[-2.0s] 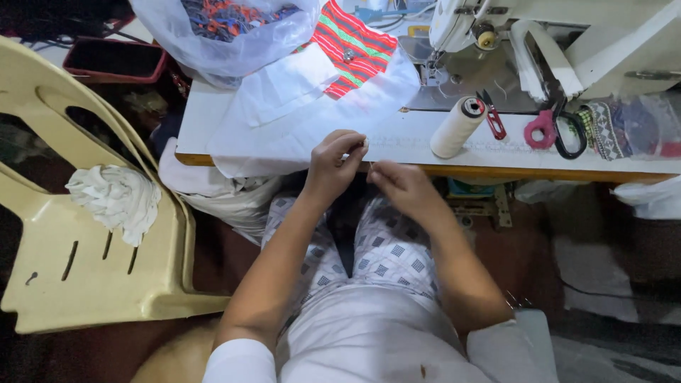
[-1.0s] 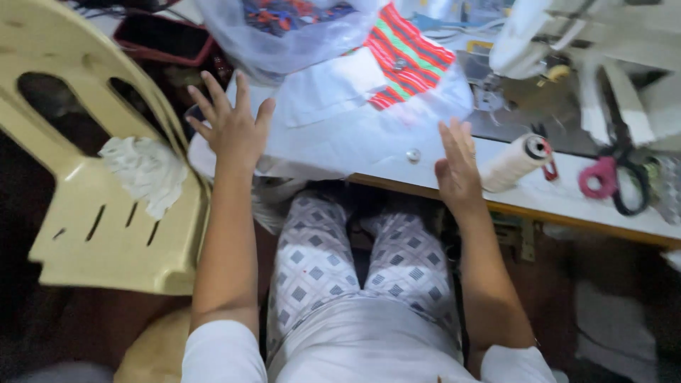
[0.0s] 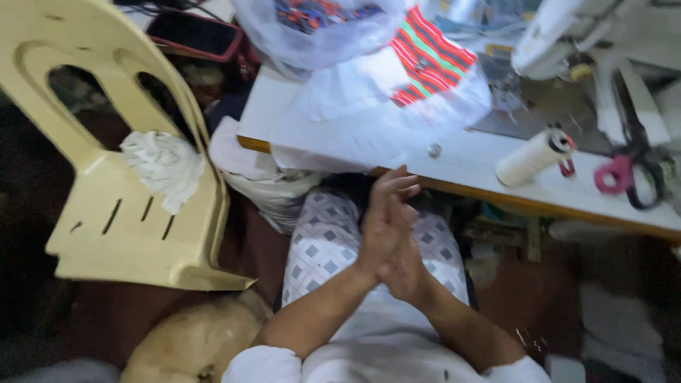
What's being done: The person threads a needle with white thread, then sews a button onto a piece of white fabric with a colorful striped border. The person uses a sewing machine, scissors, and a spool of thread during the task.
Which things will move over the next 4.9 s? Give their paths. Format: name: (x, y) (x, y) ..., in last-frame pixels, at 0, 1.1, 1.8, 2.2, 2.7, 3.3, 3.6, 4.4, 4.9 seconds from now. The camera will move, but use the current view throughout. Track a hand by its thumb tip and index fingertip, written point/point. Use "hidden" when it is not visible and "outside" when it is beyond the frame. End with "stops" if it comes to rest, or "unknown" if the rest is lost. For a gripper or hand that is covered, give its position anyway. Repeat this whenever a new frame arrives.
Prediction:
small metal bobbin with white thread: (434, 150) (429, 158) (425, 198) (413, 207) (408, 233) (419, 246) (422, 258) (400, 237) (405, 244)
left hand: (407, 210)/(406, 184) (382, 187)/(384, 175) (423, 205)/(413, 188) (415, 214)/(407, 198) (407, 238)/(406, 222) (413, 247)/(415, 237) (418, 260)/(421, 249) (399, 244)/(397, 232) (401, 248)/(402, 238)
right hand: (380, 274)/(374, 224) (431, 152)/(427, 154) (425, 206)/(431, 184) (422, 222)/(436, 188) (420, 223)/(415, 232) (422, 236)/(420, 240) (424, 241)/(413, 236) (427, 275)/(421, 285) (419, 275)/(412, 276)

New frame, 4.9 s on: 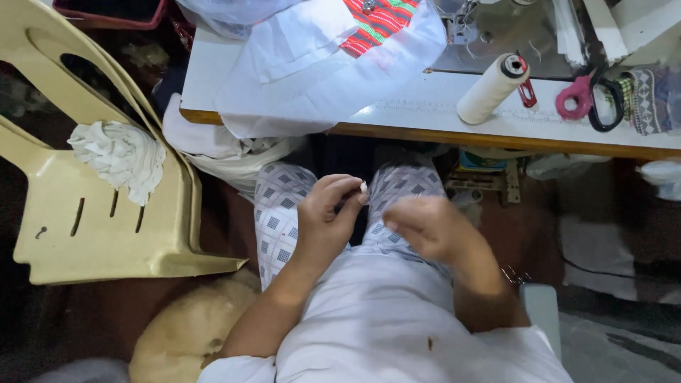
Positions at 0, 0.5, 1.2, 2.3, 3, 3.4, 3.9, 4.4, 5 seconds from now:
small metal bobbin with white thread: (364, 188) (367, 194) (340, 175) (332, 175) (286, 160) (340, 181) (360, 211) (360, 214) (349, 202)
left hand: (363, 194)/(362, 183) (365, 199)/(366, 189) (341, 181)/(339, 170) (333, 179)/(325, 169) (287, 164)/(278, 155) (344, 187)/(335, 172) (358, 216)/(354, 200) (360, 218)/(356, 204) (351, 209)/(347, 196)
right hand: (385, 219)/(379, 221) (379, 217)/(374, 222) (388, 217)/(391, 224) (347, 187)/(336, 172) (386, 201)/(383, 201) (362, 189)/(356, 152) (364, 189)/(361, 192) (370, 195)/(363, 193) (369, 224)/(360, 223)

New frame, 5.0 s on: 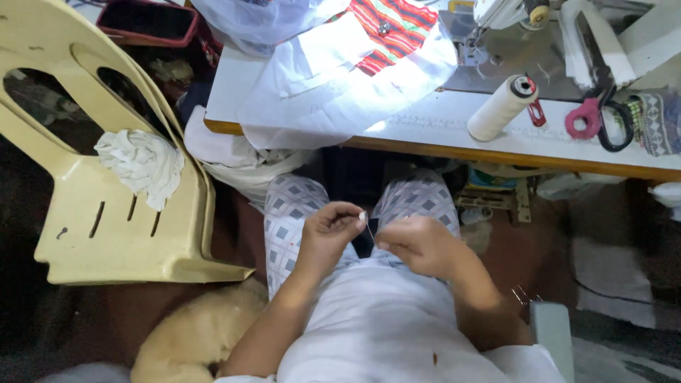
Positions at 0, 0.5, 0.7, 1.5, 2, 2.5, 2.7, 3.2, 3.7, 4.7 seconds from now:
small metal bobbin with white thread: (363, 216) (368, 214) (372, 220) (365, 213) (357, 209) (365, 214) (368, 220) (371, 219) (378, 223) (376, 224)
left hand: (365, 223)/(360, 210) (369, 221)/(364, 208) (372, 223)/(368, 212) (367, 219)/(361, 208) (358, 214)/(353, 204) (366, 218)/(362, 207) (370, 225)/(366, 213) (373, 225)/(369, 213) (376, 227)/(373, 217) (375, 227)/(374, 217)
right hand: (382, 238)/(373, 237) (380, 234)/(376, 233) (379, 202)/(374, 192) (376, 206)/(372, 204) (383, 254)/(372, 250) (371, 227)/(360, 210) (375, 219)/(370, 223) (378, 224)/(369, 220) (377, 218)/(379, 220) (378, 210)/(380, 213)

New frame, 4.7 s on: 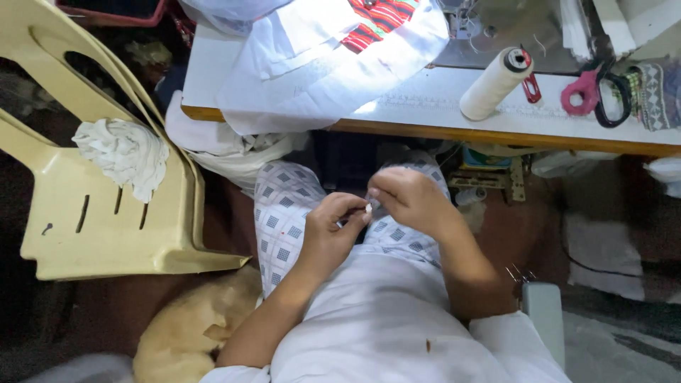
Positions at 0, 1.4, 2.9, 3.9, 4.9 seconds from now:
small metal bobbin with white thread: (368, 209) (384, 174) (416, 104) hidden (403, 99)
left hand: (367, 212)/(365, 201) (383, 179)/(382, 170) (416, 109)/(412, 97) (417, 104)/(411, 77) (331, 173)/(317, 163)
right hand: (370, 194)/(372, 197) (390, 182)/(394, 187) (417, 110)/(415, 108) (435, 96)/(428, 71) (374, 164)/(382, 164)

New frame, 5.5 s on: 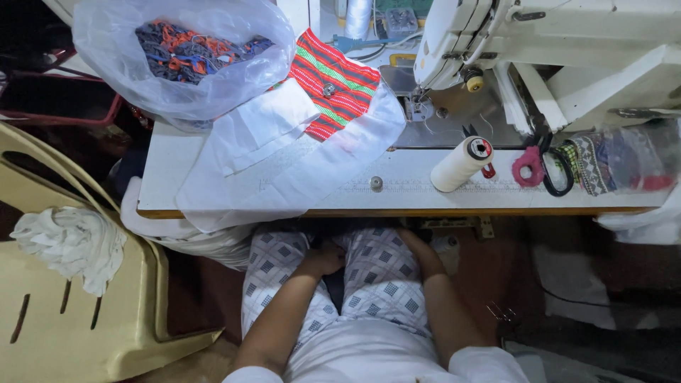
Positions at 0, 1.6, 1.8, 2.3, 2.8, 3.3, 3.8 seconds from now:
left hand: (354, 257)/(346, 250) (315, 227)/(329, 227) (305, 229)/(321, 225) (306, 230)/(325, 246) (308, 226)/(331, 229) (326, 223)/(337, 237) (326, 233)/(343, 241)
right hand: (395, 233)/(396, 240) (346, 258)/(341, 237) (335, 270)/(330, 247) (301, 273)/(300, 248) (310, 266)/(308, 245) (320, 253)/(322, 247) (323, 239)/(326, 253)

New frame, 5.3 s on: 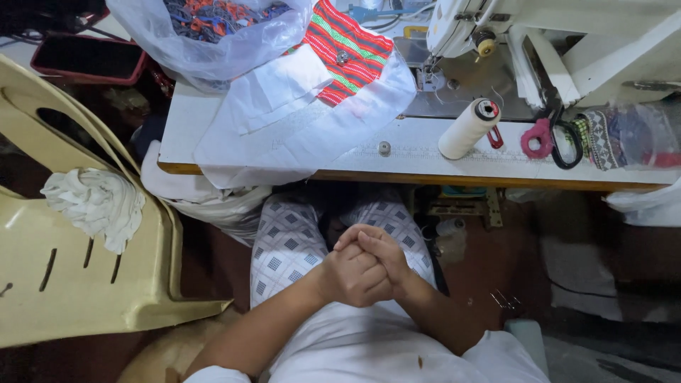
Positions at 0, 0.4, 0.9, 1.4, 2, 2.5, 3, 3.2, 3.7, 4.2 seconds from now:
left hand: (372, 229)/(357, 232) (357, 237)/(346, 241) (384, 218)/(355, 176) (447, 191)/(424, 182) (453, 193)/(459, 190) (424, 210)/(439, 198) (361, 223)/(354, 195) (273, 146)/(259, 117) (287, 138)/(279, 106) (284, 135)/(278, 106)
right hand: (357, 241)/(363, 258) (374, 220)/(367, 226) (382, 296)/(360, 208) (405, 263)/(399, 241) (437, 264)/(427, 232) (404, 280)/(391, 220) (363, 239)/(357, 218) (431, 220)/(433, 201) (462, 217)/(466, 216) (430, 214)/(419, 211)

